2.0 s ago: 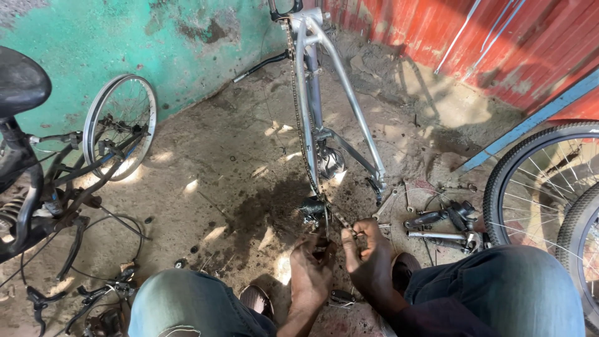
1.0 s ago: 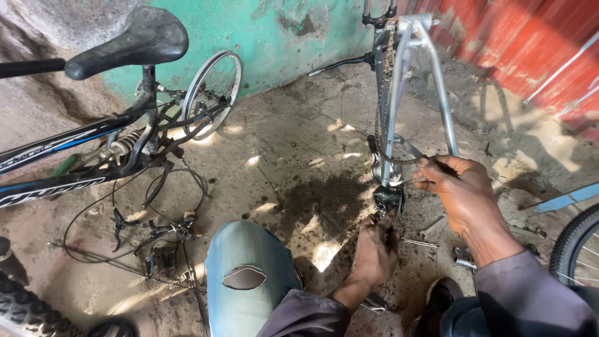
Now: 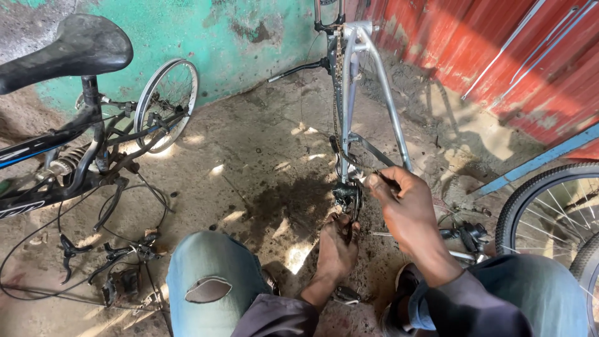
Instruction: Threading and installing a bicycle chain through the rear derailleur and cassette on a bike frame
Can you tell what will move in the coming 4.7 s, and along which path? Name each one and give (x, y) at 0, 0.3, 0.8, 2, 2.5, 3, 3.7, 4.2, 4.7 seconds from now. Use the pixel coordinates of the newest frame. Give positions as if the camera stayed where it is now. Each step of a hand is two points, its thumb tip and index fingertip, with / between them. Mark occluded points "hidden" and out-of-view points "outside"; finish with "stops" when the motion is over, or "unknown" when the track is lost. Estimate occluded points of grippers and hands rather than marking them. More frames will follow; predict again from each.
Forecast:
bicycle chain: (337, 142) (342, 147) (344, 153) (350, 152) (346, 154) (348, 155) (339, 157) stops
black rear derailleur: (345, 196) (342, 193) (338, 198) (340, 196) (336, 198) (341, 198) (334, 203) (339, 201) (342, 201)
left hand: (348, 242)/(346, 218) (348, 235)/(344, 232) (340, 255)/(321, 227) (354, 232)/(346, 221) (336, 230)/(336, 220) (330, 227)/(351, 224) (337, 233)/(337, 224) (320, 220)/(352, 213) (357, 232)/(355, 241)
right hand: (370, 188)/(369, 181) (374, 224)/(371, 223) (372, 239)/(375, 230) (359, 245)/(360, 237) (358, 243)/(364, 245) (361, 260)/(362, 248) (364, 234)/(361, 224) (367, 218)/(360, 221) (364, 220)/(355, 217)

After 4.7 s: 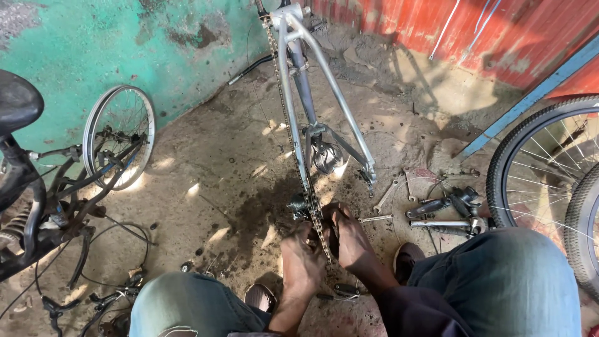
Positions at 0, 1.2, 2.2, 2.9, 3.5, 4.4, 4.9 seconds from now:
left hand: (320, 238)/(324, 245) (317, 238)/(302, 221) (313, 232)/(320, 243) (321, 238)/(319, 245) (318, 236)/(317, 241) (317, 236)/(315, 243) (286, 229)/(285, 229)
right hand: (340, 215)/(331, 214) (333, 242)/(326, 214) (325, 234)/(319, 216) (334, 222)/(319, 220) (334, 226)/(325, 221) (324, 244)/(317, 232) (331, 248)/(328, 224)

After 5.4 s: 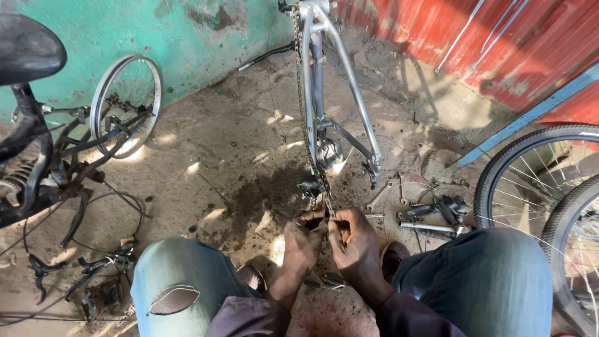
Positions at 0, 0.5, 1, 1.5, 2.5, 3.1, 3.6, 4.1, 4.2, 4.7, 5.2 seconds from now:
bicycle chain: (308, 150) (316, 147) (318, 150) (316, 150) (308, 146) (306, 141) (305, 139) (303, 132) stops
left hand: (297, 214)/(313, 213) (294, 224)/(299, 215) (290, 217)/(302, 214) (301, 213)/(308, 214) (318, 222)/(323, 224) (323, 223)/(319, 214) (310, 237)/(306, 208) (325, 217)/(321, 215) (317, 214)/(313, 212) (258, 196)/(258, 183) (128, 224)/(133, 220)
right hand: (333, 231)/(336, 225) (327, 254)/(341, 255) (327, 259)/(338, 259) (327, 251)/(337, 241) (340, 228)/(342, 216) (331, 212)/(329, 204) (332, 213)/(331, 203) (343, 203)/(337, 198) (348, 199)/(342, 195) (292, 180)/(284, 176) (201, 199)/(201, 202)

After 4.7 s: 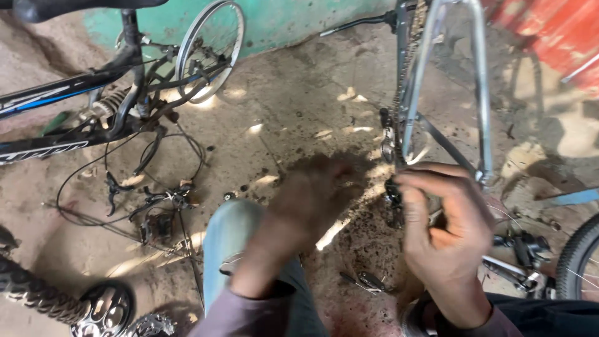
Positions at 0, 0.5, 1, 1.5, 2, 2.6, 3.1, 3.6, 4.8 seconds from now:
small derailleur pulley wheel: (229, 197) (229, 197) (234, 189) (236, 195) (230, 186) (233, 192) (271, 211) (312, 228) (285, 215)
left hand: (353, 186)/(352, 171) (204, 172)/(209, 169) (232, 184)/(236, 182) (236, 194)/(237, 192) (221, 190)/(220, 186) (231, 191)/(234, 195) (272, 209)/(272, 206) (310, 227)/(311, 225) (290, 215)/(292, 213)
right hand: (405, 182)/(398, 176) (274, 168)/(272, 170) (287, 208)/(283, 207) (299, 213)/(299, 217) (297, 215)/(297, 223) (301, 221)/(300, 224) (290, 211)/(287, 203) (320, 233)/(320, 229) (332, 225)/(332, 230)

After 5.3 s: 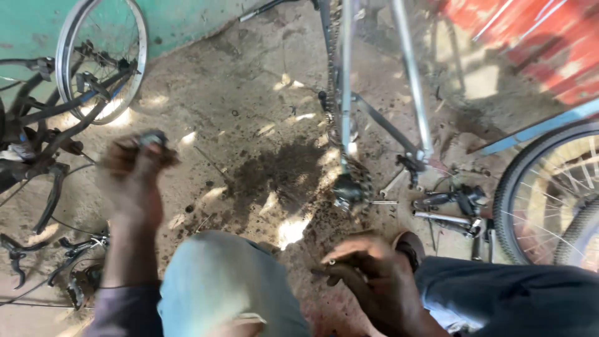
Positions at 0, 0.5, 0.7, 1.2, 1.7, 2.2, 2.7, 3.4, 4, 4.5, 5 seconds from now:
bicycle chain: (334, 103) (334, 103) (334, 103) (334, 103) (334, 103) (334, 103) (334, 103) (334, 117) (350, 145) (328, 135) (338, 133)
small derailleur pulley wheel: (150, 140) (218, 147) (419, 213) (348, 208) (312, 209) (333, 224) (365, 240) (378, 222) (379, 228) (373, 225) (373, 231)
left hand: (154, 149)/(147, 145) (230, 178)/(209, 155) (413, 236)/(408, 214) (353, 220)/(348, 208) (305, 219)/(300, 219) (305, 241)/(311, 223) (362, 254)/(362, 251) (348, 161)/(327, 167) (327, 246)/(338, 243) (305, 231)/(309, 222) (347, 228)/(340, 226)
right hand: (329, 274)/(332, 254) (416, 309)/(423, 296) (431, 267)/(425, 246) (442, 226)/(440, 217) (372, 215)/(365, 202) (365, 237)/(358, 232) (369, 250)/(366, 240) (382, 227)/(375, 230) (385, 237)/(374, 230) (376, 232)/(371, 225) (375, 232)/(370, 227)

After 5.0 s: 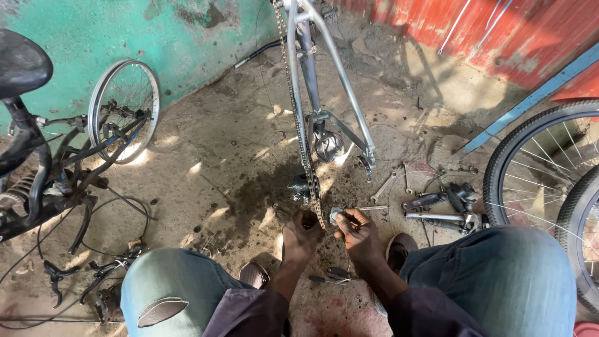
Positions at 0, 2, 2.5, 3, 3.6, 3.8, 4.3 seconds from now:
bicycle chain: (300, 140) hidden (290, 123) (293, 146) (288, 149) (292, 152) (300, 148)
small derailleur pulley wheel: (337, 217) hidden hidden hidden (314, 246) (318, 247) (319, 236)
left hand: (320, 220)/(316, 219) (277, 182)/(271, 182) (275, 54)/(277, 53) (270, 52)/(270, 50) (276, 197)/(286, 199) (305, 223)/(303, 212) (310, 225)/(306, 208)

